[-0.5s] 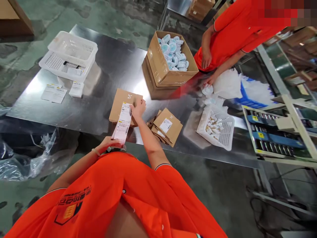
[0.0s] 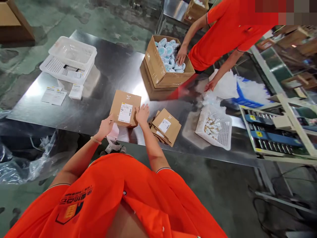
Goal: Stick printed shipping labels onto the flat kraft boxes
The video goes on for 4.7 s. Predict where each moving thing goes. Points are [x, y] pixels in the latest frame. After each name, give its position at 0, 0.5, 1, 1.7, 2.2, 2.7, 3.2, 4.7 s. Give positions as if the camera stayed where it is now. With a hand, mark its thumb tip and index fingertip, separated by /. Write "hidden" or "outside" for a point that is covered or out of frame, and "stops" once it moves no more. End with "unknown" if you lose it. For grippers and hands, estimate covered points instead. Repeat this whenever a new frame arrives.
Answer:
strip of shipping labels: [113, 132] [120, 134] [115, 137] [120, 134] [117, 138] [115, 132] [118, 136] [120, 132]
flat kraft box: [125, 108] [158, 113] [167, 126] [167, 126] [167, 126] [167, 126] hidden hidden
flat kraft box: hidden [125, 107] [125, 107] [125, 107] [125, 107] [128, 109] [166, 126] [166, 126]
white shipping label: [125, 113] [157, 119] [166, 127] [166, 127] [166, 127] [166, 127] hidden hidden
white shipping label: hidden hidden hidden [120, 128] [125, 113] [128, 112] [163, 129] [163, 129]
left hand: [115, 122]/[115, 115] [122, 127]/[121, 126] [109, 122]/[107, 123] [125, 134]/[123, 129] [118, 141]/[117, 143] [117, 124]/[118, 119] [119, 137]/[118, 128] [124, 129]/[120, 121]
right hand: [137, 107]/[141, 104] [167, 119]/[164, 120] [118, 138]/[119, 136] [127, 121]/[125, 123] [129, 105]/[132, 98] [138, 109]/[142, 108] [137, 130]/[139, 126] [123, 126]/[121, 127]

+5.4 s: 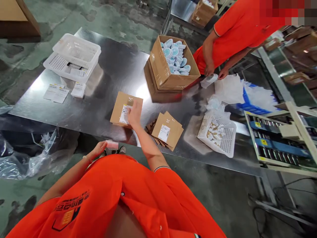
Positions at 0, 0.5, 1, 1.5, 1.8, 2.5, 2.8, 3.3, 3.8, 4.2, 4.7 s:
strip of shipping labels: [112, 145] [118, 135] [119, 137] [116, 140] [119, 136] [121, 133] [111, 139] [116, 133] [112, 133] [119, 138] [114, 137]
flat kraft box: [127, 109] [132, 110] [171, 131] [171, 131] [171, 131] [171, 131] [171, 131] [171, 131] [171, 131] [171, 131] hidden
flat kraft box: hidden hidden [127, 109] [127, 109] [127, 109] [127, 109] [127, 109] [128, 109] [128, 109] [155, 116] [170, 131]
white shipping label: [125, 114] [134, 114] [169, 134] [169, 134] [169, 134] [169, 134] [169, 134] [169, 134] [169, 134] [169, 134] hidden
white shipping label: hidden hidden hidden hidden [119, 129] [126, 114] [124, 114] [126, 114] [125, 113] [154, 122] [170, 135]
left hand: [112, 143]/[111, 146] [121, 127]/[121, 120] [122, 138]/[122, 129] [118, 133]/[116, 125] [124, 133]/[121, 126] [124, 141]/[121, 139] [113, 141]/[112, 142] [118, 123]/[117, 116] [116, 123]/[115, 115] [124, 129]/[124, 125] [112, 125]/[110, 122]
right hand: [126, 109]/[131, 100] [144, 115]/[145, 114] [141, 133]/[143, 130] [117, 133]/[118, 130] [122, 130]/[121, 131] [132, 106]/[131, 106] [123, 110]/[128, 101] [140, 114]/[144, 112] [123, 108]/[129, 102] [164, 122]/[163, 122] [116, 142]/[119, 140]

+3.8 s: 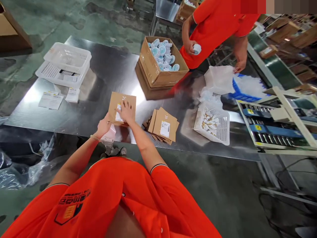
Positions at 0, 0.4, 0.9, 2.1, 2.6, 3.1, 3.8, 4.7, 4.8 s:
strip of shipping labels: [109, 134] [116, 137] [112, 137] [117, 134] [110, 132] [118, 135] [116, 137] [118, 132] [118, 132]
flat kraft box: [122, 108] [149, 113] [165, 125] [165, 125] [165, 125] hidden hidden hidden hidden
flat kraft box: hidden [122, 109] [122, 109] [122, 109] [124, 109] [166, 121] [168, 126] stops
white shipping label: [120, 113] [149, 119] [165, 129] [165, 129] [165, 129] hidden hidden hidden hidden
white shipping label: hidden hidden hidden [121, 115] [122, 113] [165, 126] [167, 129] stops
left hand: [113, 123]/[110, 116] [120, 128]/[120, 124] [108, 125]/[106, 123] [121, 140]/[119, 140] [110, 124]/[110, 117] [121, 137]/[120, 129] unknown
right hand: [118, 108]/[123, 102] [159, 118]/[158, 118] [114, 142]/[116, 140] [125, 106]/[126, 103] [127, 109]/[133, 105] [172, 125]/[176, 124] [115, 130]/[116, 127] [121, 124]/[120, 125] [121, 123]/[121, 125]

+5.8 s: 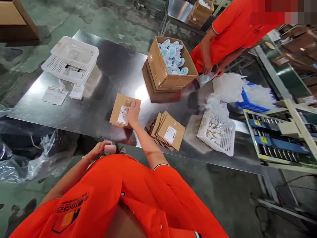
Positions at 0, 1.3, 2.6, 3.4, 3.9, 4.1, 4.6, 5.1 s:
strip of shipping labels: [109, 147] [116, 138] [111, 144] [117, 137] [113, 136] [116, 138] [121, 133] [119, 134]
flat kraft box: hidden [125, 110] [125, 110] [165, 119] [168, 129] stops
white shipping label: [123, 115] [169, 132] [169, 132] hidden hidden hidden hidden hidden
white shipping label: hidden hidden [122, 116] [163, 125] [165, 130] stops
white shipping label: hidden hidden hidden hidden hidden hidden [124, 123] [123, 115]
left hand: [110, 142]/[110, 147] [110, 122]/[109, 123] [111, 142]/[109, 145] [121, 136]/[121, 133] [109, 124]/[109, 124] [119, 135]/[117, 128] [123, 137]/[122, 134] unknown
right hand: [125, 109]/[131, 100] [117, 138]/[119, 134] [123, 111]/[127, 103] [173, 127]/[173, 126] [116, 138]/[118, 137] [117, 129]/[119, 128] [129, 117]/[128, 119] [122, 112]/[126, 105]

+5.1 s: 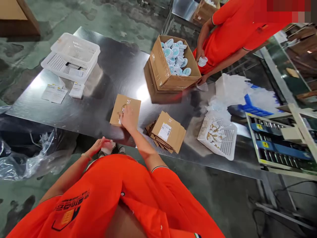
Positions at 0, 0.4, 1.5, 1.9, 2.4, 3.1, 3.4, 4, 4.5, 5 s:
strip of shipping labels: [118, 135] [115, 135] [118, 137] [122, 134] [116, 142] [117, 138] [120, 138] [121, 140] [124, 133] [113, 148]
flat kraft box: [125, 111] [130, 112] [171, 131] [171, 131] [171, 131] [171, 131] hidden hidden hidden hidden
flat kraft box: hidden hidden [126, 111] [126, 111] [126, 111] [133, 113] [173, 131] stops
white shipping label: [123, 116] [130, 117] [171, 135] [171, 135] [171, 135] [171, 135] hidden hidden hidden hidden
white shipping label: hidden hidden hidden [123, 128] [125, 116] [132, 118] [171, 134] stops
white shipping label: hidden hidden hidden hidden hidden hidden hidden hidden [127, 123] [125, 116]
right hand: [122, 113]/[126, 105] [139, 116]/[141, 115] [120, 130]/[122, 130] [127, 125]/[126, 127] [128, 110]/[131, 103] [142, 118]/[144, 117] [168, 130]/[173, 129] [124, 130]/[126, 131] [130, 117]/[130, 118] [123, 114]/[126, 107]

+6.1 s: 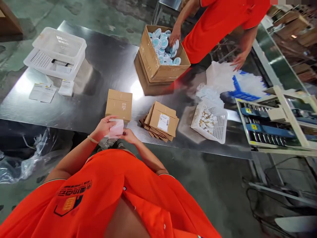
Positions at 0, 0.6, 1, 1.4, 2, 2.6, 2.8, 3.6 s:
flat kraft box: [119, 104] [119, 104] [119, 104] [119, 104] [128, 105] [167, 119] stops
white shipping label: hidden [115, 123] [119, 110] [121, 109] [128, 110] [167, 123] stops
left hand: [117, 122]/[116, 117] [120, 127]/[117, 122] [122, 131]/[120, 130] unknown
right hand: [119, 133]/[121, 132] [117, 125]/[118, 124] [123, 103]/[123, 103] [114, 108]/[117, 101] [138, 109]/[140, 106] [114, 137]/[117, 134] [114, 130]/[116, 125] [116, 124]/[117, 123]

